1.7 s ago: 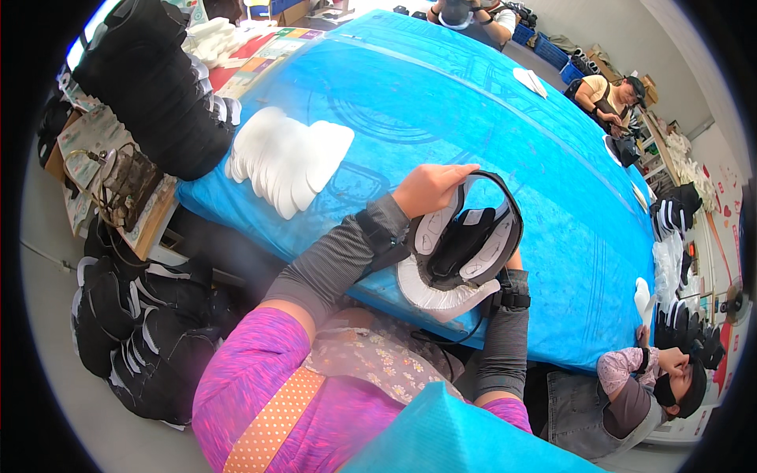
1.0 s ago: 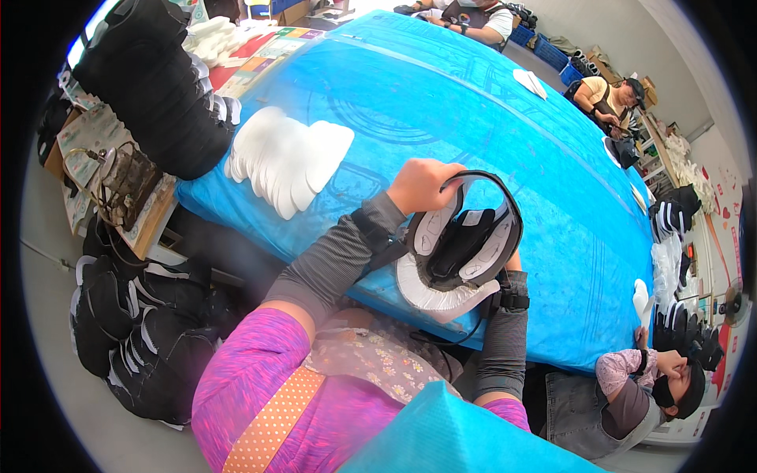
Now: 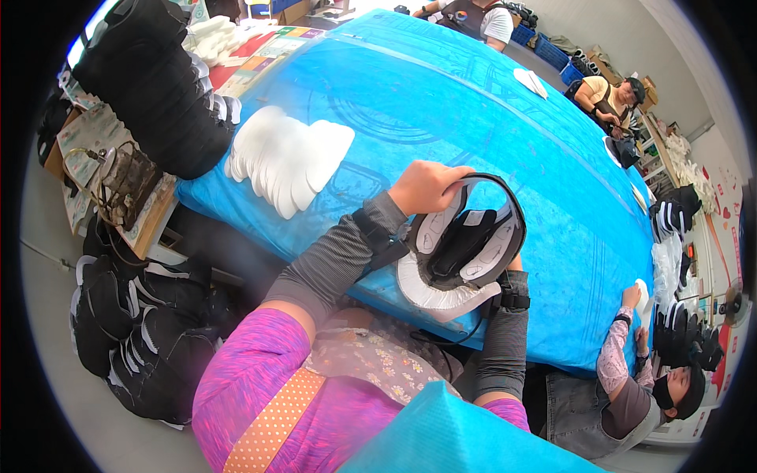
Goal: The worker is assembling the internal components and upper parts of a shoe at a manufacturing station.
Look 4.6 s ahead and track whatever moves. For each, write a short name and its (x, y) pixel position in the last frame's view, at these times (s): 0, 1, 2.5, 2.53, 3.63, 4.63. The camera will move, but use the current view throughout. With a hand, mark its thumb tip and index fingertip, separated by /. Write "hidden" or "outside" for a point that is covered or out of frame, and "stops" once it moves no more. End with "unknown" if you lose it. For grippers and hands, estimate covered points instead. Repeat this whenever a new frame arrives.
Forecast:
right hand: (490, 235)/(493, 223) (490, 233)/(494, 220) (517, 216)/(496, 218) (516, 217)/(497, 217) (506, 219)/(489, 215) (499, 219)/(484, 217)

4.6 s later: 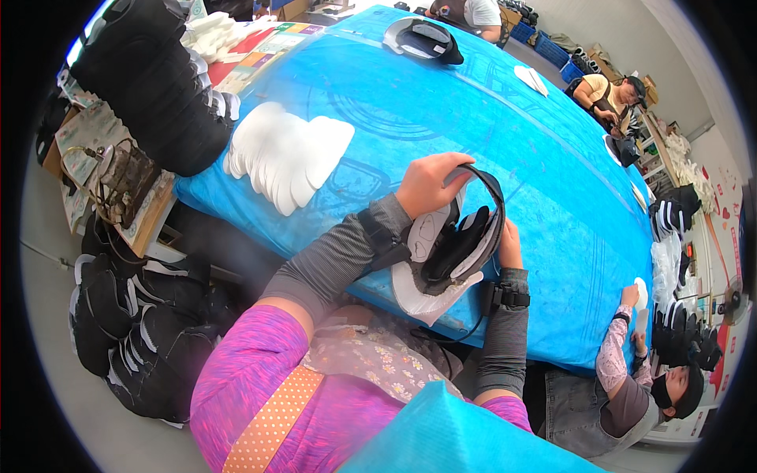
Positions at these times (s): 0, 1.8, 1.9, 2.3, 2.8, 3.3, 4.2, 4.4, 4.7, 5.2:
black shoe upper with grey-white lining: (452, 244) (453, 208) (454, 210) (495, 169) (494, 165) (481, 163) (482, 158) (484, 158) stops
left hand: (467, 175)/(471, 161) (450, 167)/(451, 155) (450, 167)/(451, 155) (450, 163)/(441, 161) (448, 170)/(442, 173) (448, 162)/(452, 160) (448, 171)/(450, 144) (450, 173)/(448, 140) (451, 168)/(454, 153) (450, 164)/(452, 160)
right hand: (499, 216)/(484, 214) (490, 216)/(481, 208) (488, 215)/(477, 208) (517, 213)/(496, 204) (504, 212)/(504, 201) stops

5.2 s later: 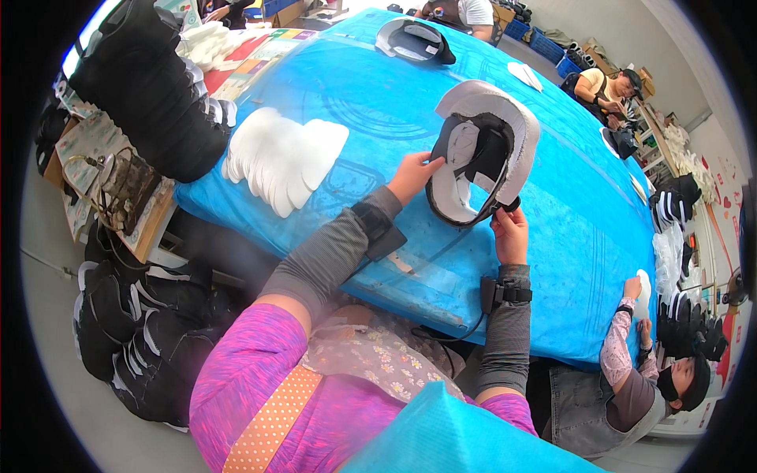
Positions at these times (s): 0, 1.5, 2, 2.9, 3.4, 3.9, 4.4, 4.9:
black shoe upper with grey-white lining: (481, 155) (494, 160) (495, 158) (486, 139) (513, 146) (485, 117) (420, 128) (406, 148)
left hand: (443, 160)/(445, 157) (450, 176)/(444, 161) (448, 175)/(445, 162) (451, 165)/(452, 165) (461, 156)/(472, 153) (431, 150)/(446, 147) (382, 158)/(401, 161) (361, 158)/(378, 160)
right hand: (500, 209)/(500, 199) (512, 208)/(510, 196) (512, 206)/(510, 196) (495, 207)/(489, 197) (503, 208)/(487, 208) (504, 201)/(481, 181) (460, 199)/(446, 185) (444, 194)/(430, 193)

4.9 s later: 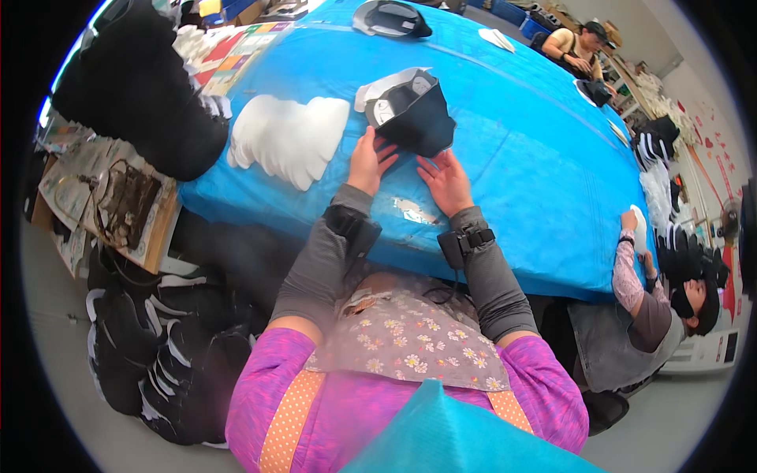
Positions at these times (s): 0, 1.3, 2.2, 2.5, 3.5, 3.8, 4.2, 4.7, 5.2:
black shoe upper with grey-white lining: (392, 19) (392, 19) (393, 21) (397, 20) (612, 179) (657, 202) stops
left hand: (369, 127)/(382, 128) (356, 115)/(345, 98) (372, 126)/(367, 114) (374, 125)/(370, 115) (372, 120)/(369, 106) (370, 118)/(367, 105) (366, 120)/(343, 109) (403, 124)/(353, 112) (498, 245)/(494, 222)
right hand: (450, 150)/(437, 151) (416, 55)/(419, 55) (398, 30)/(402, 34) (393, 32)/(395, 38) (613, 204)/(611, 203) (588, 172)/(584, 173) (448, 141)/(449, 137) (451, 138)/(445, 138) (497, 138)/(492, 136)

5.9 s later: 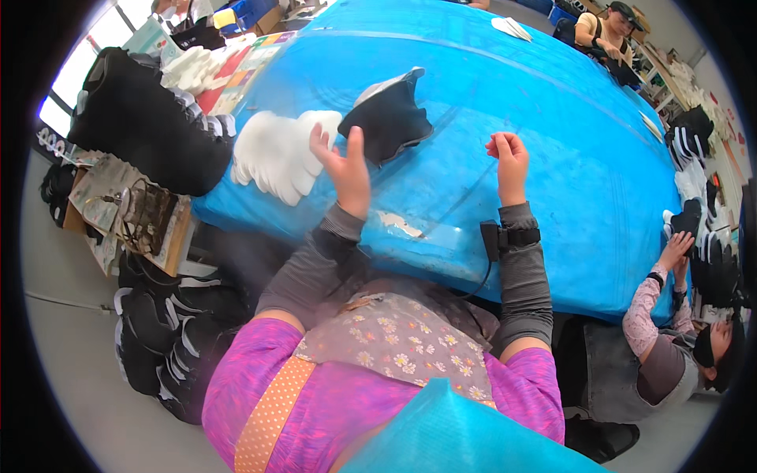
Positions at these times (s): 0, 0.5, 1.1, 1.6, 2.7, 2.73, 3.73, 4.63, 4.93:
black shoe upper with grey-white lining: (387, 118) (393, 113) (472, 116) (472, 124) (473, 136) (472, 135) (469, 144) (472, 145) (465, 151)
left hand: (356, 130)/(318, 128) (394, 122)/(359, 111) (447, 174)/(412, 110) (437, 169)/(417, 122) (438, 159)/(412, 116) (438, 160)/(411, 115) (440, 149)/(432, 127) (418, 129)/(427, 131) (425, 150)/(429, 158)
right hand: (500, 135)/(493, 137) (465, 152)/(467, 148) (466, 165)/(506, 129) (467, 162)/(500, 132) (488, 150)/(492, 133) (487, 150)/(492, 133) (496, 150)/(485, 143) stops

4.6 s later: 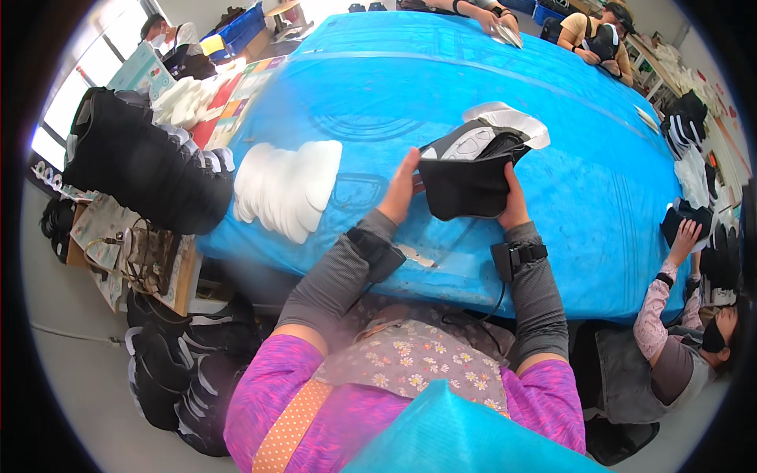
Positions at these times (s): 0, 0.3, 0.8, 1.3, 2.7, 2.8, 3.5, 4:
black shoe upper with grey-white lining: (475, 166) (469, 173) (469, 173) (466, 174) (470, 171) (471, 171) (467, 175) (455, 169)
left hand: (421, 154)/(429, 154) (429, 175)/(434, 183) (431, 182)/(435, 190) (425, 183)/(436, 176) (420, 159)/(433, 160) (420, 159)/(434, 162) (424, 163)/(429, 165) (415, 155)/(409, 170)

